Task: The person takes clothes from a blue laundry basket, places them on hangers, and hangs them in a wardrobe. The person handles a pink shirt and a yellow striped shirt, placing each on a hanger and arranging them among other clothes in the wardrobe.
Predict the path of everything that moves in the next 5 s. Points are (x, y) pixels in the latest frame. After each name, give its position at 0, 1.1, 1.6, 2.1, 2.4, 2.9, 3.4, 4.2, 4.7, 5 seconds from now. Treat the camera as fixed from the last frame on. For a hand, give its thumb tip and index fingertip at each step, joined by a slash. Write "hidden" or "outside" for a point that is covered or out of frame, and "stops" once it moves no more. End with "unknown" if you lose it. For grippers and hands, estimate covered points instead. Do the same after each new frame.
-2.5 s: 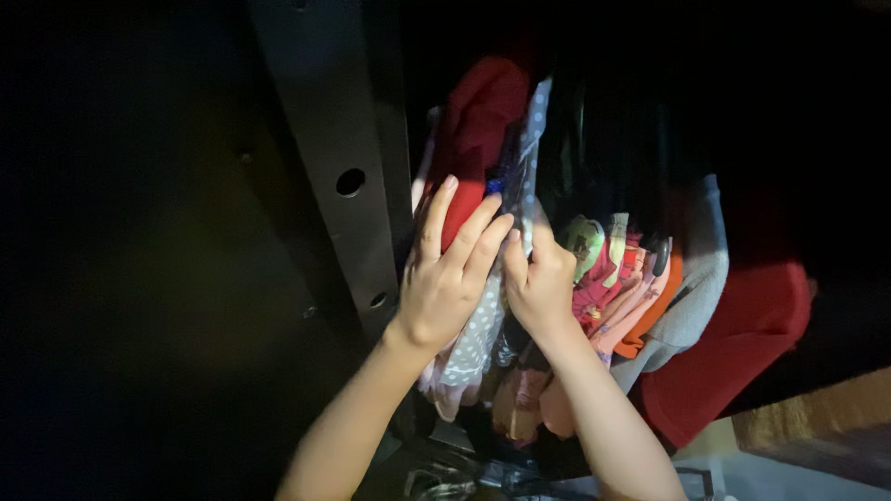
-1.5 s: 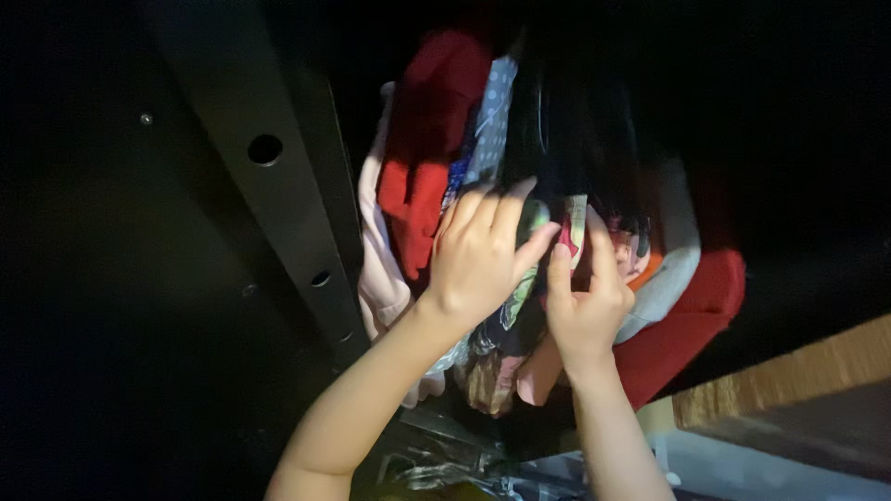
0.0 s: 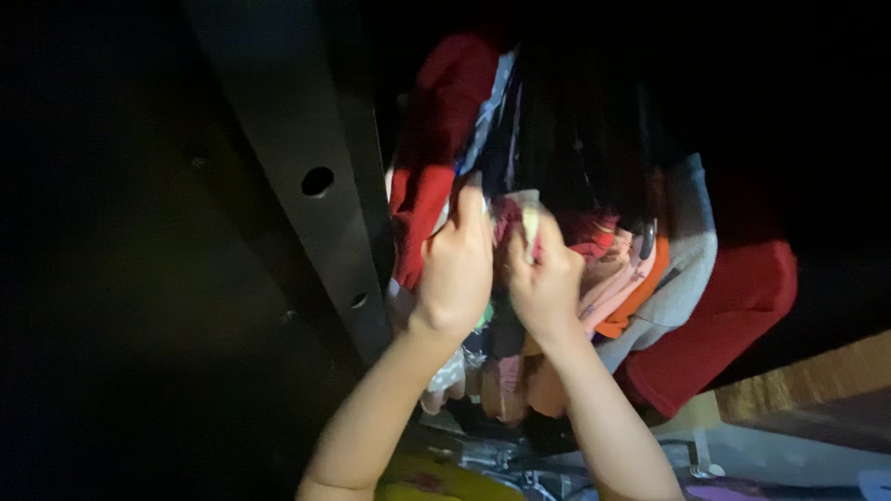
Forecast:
grey polka-dot garment: (477, 153) (530, 98) stops
red floral garment with yellow trim: (518, 230) (531, 306) (518, 306) (510, 324) (526, 343) (557, 345) stops
pink printed shirt: (615, 285) (579, 331) (574, 326) (547, 313) (560, 326) (569, 337) stops
orange shirt: (640, 292) (640, 292) (640, 292) (640, 292) (640, 292) (614, 225) (568, 244) (580, 270) stops
light grey shirt: (682, 264) (682, 264) (682, 264) (682, 264) (682, 264) (682, 264) (682, 264) (668, 237) (639, 252) (603, 267)
left hand: (488, 214)/(477, 184) (568, 185)/(549, 170) (536, 184)/(523, 175) (536, 206)/(519, 169) (567, 238)/(563, 197) (583, 241)/(562, 223) (543, 220)/(536, 198) (585, 244)/(588, 199) (575, 245)/(570, 185) (574, 239)/(570, 182)
right hand: (517, 225)/(523, 206) (597, 231)/(626, 209) (593, 208)/(591, 206) (565, 250)/(585, 197) (594, 274)/(613, 243) (619, 248)/(660, 219) (567, 243)/(569, 225) (632, 243)/(662, 220) (595, 257)/(619, 226) (727, 293)/(743, 265)

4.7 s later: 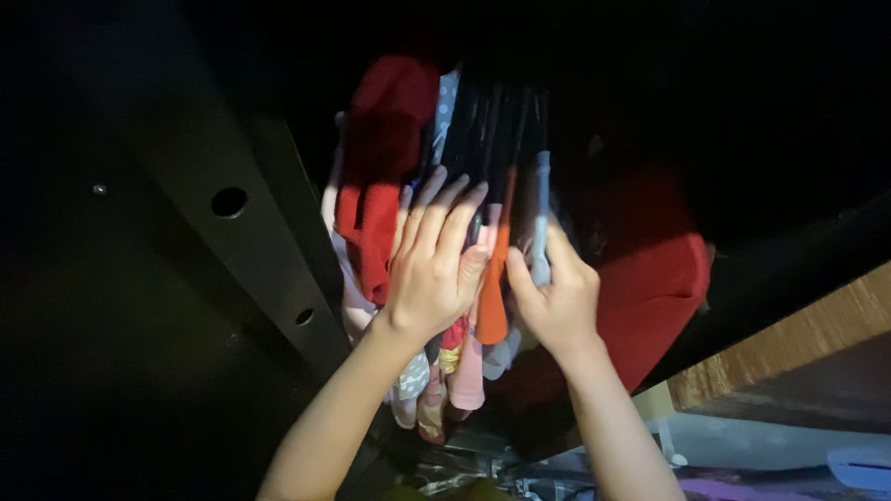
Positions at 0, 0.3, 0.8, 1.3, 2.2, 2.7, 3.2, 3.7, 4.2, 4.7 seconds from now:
green patterned dark garment: hidden hidden hidden hidden (424, 220) (424, 220) (424, 220) (424, 220) (424, 220) (428, 203)
red floral garment with yellow trim: (452, 337) (452, 337) (452, 337) (452, 337) (452, 337) (452, 337) (452, 337) (452, 337) (452, 337) (443, 219)
pink printed shirt: (472, 334) (472, 334) (472, 334) (472, 334) (472, 334) (472, 334) (472, 334) (472, 334) (472, 334) (449, 282)
orange shirt: (496, 271) (496, 271) (496, 271) (496, 271) (496, 271) (496, 271) (496, 271) (496, 271) (496, 271) (467, 243)
light grey shirt: (536, 244) (498, 261) (498, 261) (498, 261) (498, 261) (498, 261) (498, 261) (498, 261) (498, 261) (496, 232)
red T-shirt: (643, 285) (643, 285) (591, 248) (519, 234) (522, 279) (522, 279) (522, 279) (522, 279) (522, 279) (515, 231)
dark blue garment: hidden hidden (611, 266) (611, 266) (561, 223) (546, 226) (546, 226) (546, 226) hidden hidden
dark brown garment: hidden hidden (649, 262) (649, 262) (649, 262) (649, 262) (649, 262) (568, 211) (539, 163) (531, 149)
left hand: (490, 243)/(479, 187) (490, 237)/(479, 184) (484, 232)/(475, 182) (469, 228)/(459, 184) (445, 236)/(402, 183) (451, 237)/(439, 188) (465, 213)/(451, 165) (454, 225)/(425, 174) (458, 230)/(433, 182) (454, 253)/(434, 206)
right hand: (513, 251)/(532, 221) (623, 272)/(630, 244) (569, 226)/(568, 238) (482, 248)/(497, 207) (549, 226)/(550, 217) (542, 255)/(573, 211) (615, 233)/(661, 202) (560, 216)/(585, 187) (530, 239)/(550, 199) (519, 253)/(554, 211)

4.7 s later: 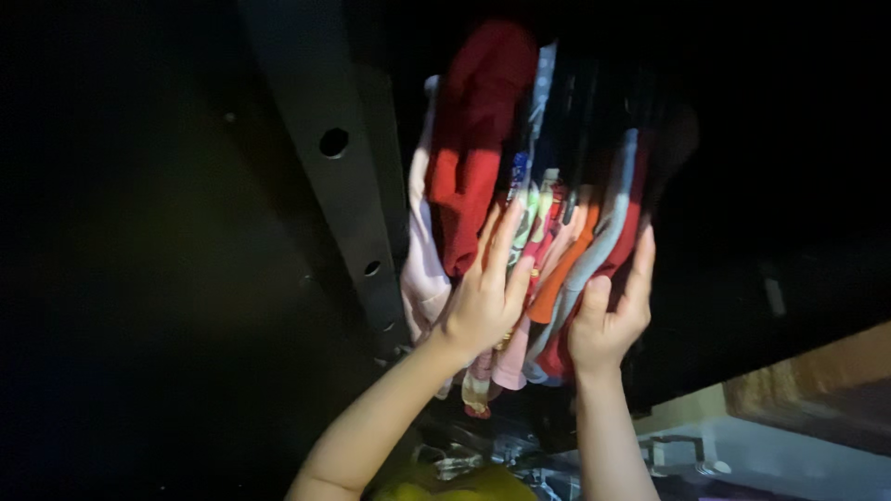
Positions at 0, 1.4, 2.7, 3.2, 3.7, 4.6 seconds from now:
red floral garment with yellow trim: (540, 244) hidden hidden hidden hidden (443, 405)
left hand: (524, 259)/(509, 207) outside outside outside outside outside
right hand: (599, 271)/(646, 228) outside outside outside outside outside

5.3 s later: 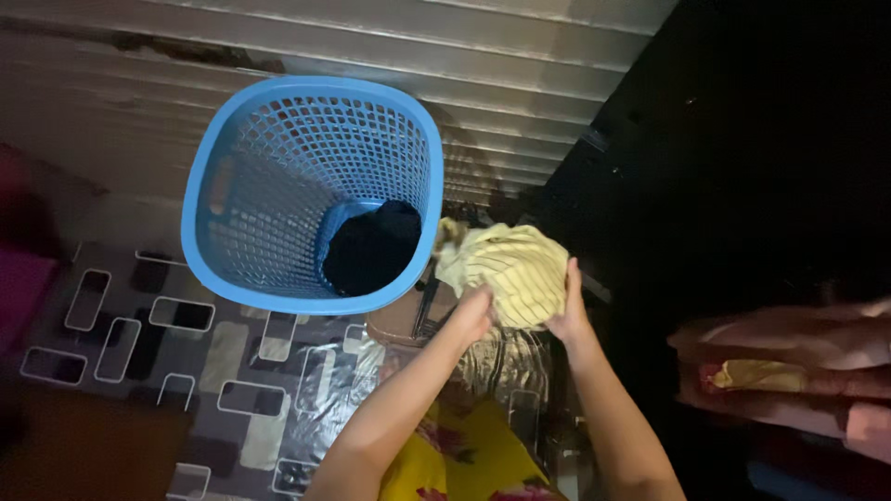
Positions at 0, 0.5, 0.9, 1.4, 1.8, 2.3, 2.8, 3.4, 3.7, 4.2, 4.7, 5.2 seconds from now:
yellow striped shirt: (511, 273) (504, 238) (489, 257) (478, 249) (479, 248) (493, 254) (526, 303) (563, 340) (573, 350) (527, 355) (521, 336) (510, 340)
black plastic hanger: hidden hidden hidden hidden hidden (536, 259) (572, 317) (604, 341) (612, 381) (628, 371) (575, 355) (595, 338)
left hand: (497, 279)/(497, 269) (487, 255)/(491, 250) (471, 275)/(469, 264) (452, 262)/(449, 255) (449, 258)/(451, 256) (473, 258)/(475, 251) (512, 322)/(524, 294) (542, 358)/(556, 365) (534, 319)/(540, 294) (530, 295)/(541, 306) (504, 275)/(527, 281) (483, 280)/(508, 285)
right hand: (575, 261)/(535, 254) (494, 306)/(494, 309) (460, 298)/(480, 293) (467, 287)/(481, 297) (489, 281)/(486, 284) (532, 276)/(526, 275) (582, 320)/(573, 316) (590, 344)/(585, 333) (622, 365)/(607, 352) (606, 358)/(602, 356) (568, 351)/(553, 340) (573, 351)/(575, 345)

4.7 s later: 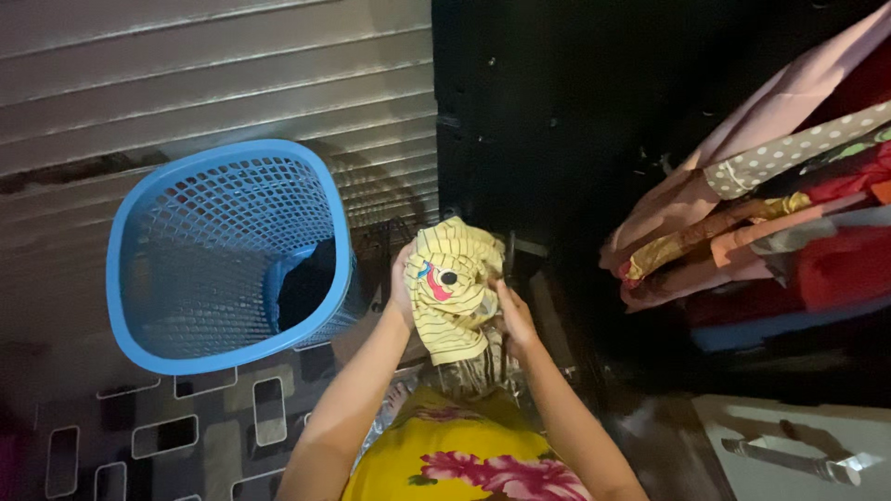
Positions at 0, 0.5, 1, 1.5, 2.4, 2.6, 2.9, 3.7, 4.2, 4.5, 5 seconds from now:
yellow striped shirt: (454, 285) (448, 295) (497, 291) (503, 300) (485, 294) (474, 271) (475, 270) (476, 289) (510, 304) (507, 307) (495, 254)
black plastic hanger: (508, 285) (516, 263) (566, 256) (590, 270) (567, 257) (565, 257) (533, 274) (560, 248) (550, 226) (579, 225) (566, 243)
left hand: (417, 241)/(437, 237) (406, 256)/(428, 251) (465, 287)/(448, 276) (485, 252)/(484, 235) (458, 271)/(476, 260) (448, 259)/(469, 249) (450, 257)/(472, 249) (437, 254)/(441, 248) (498, 304)/(495, 273) (474, 294)/(476, 278) (543, 282)/(546, 269)
right hand: (500, 283)/(487, 282) (504, 282)/(504, 276) (544, 293)/(540, 286) (572, 300)/(566, 297) (540, 297)/(533, 290) (524, 295)/(523, 290) (507, 295)/(508, 286) (540, 278)/(539, 284) (534, 269)/(536, 271) (547, 264)/(549, 267) (537, 292)/(569, 259)

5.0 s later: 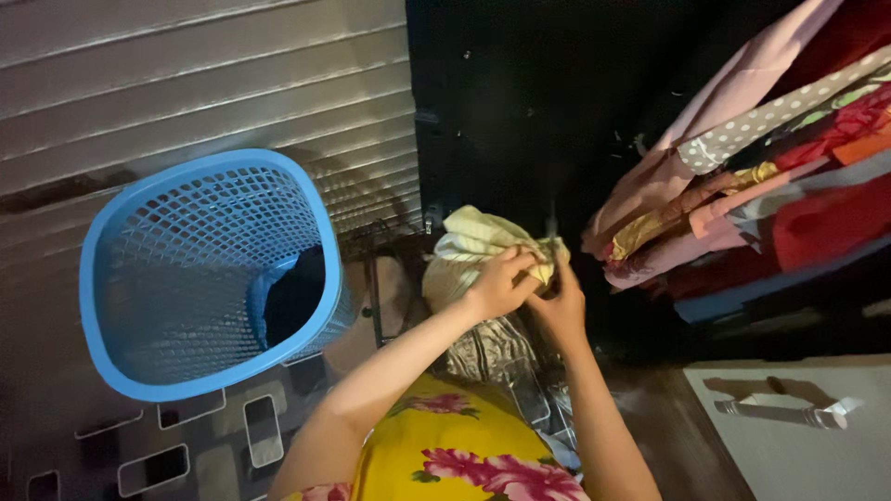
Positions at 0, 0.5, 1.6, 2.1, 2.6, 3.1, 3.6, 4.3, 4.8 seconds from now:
yellow striped shirt: (484, 252) (516, 283) (516, 288) (494, 294) (478, 291) (429, 285) (442, 303) (426, 312) (471, 292)
black plastic hanger: (553, 237) (579, 235) (573, 238) (560, 249) (555, 266) (527, 271) (490, 251) (497, 247) (467, 241)
left hand: (532, 276)/(535, 264) (456, 256)/(461, 262) (466, 291)/(446, 283) (440, 255)/(433, 256) (476, 240)/(481, 239) (431, 231)/(436, 230) (466, 255)/(468, 247) (475, 249)/(471, 249) (433, 245)/(431, 230)
right hand: (528, 286)/(557, 253) (567, 265)/(561, 259) (566, 281)/(555, 268) (554, 285)/(554, 274) (566, 285)/(562, 279) (565, 276)/(560, 279) (520, 250)/(517, 249) (468, 308)/(459, 288) (559, 262)/(563, 252)

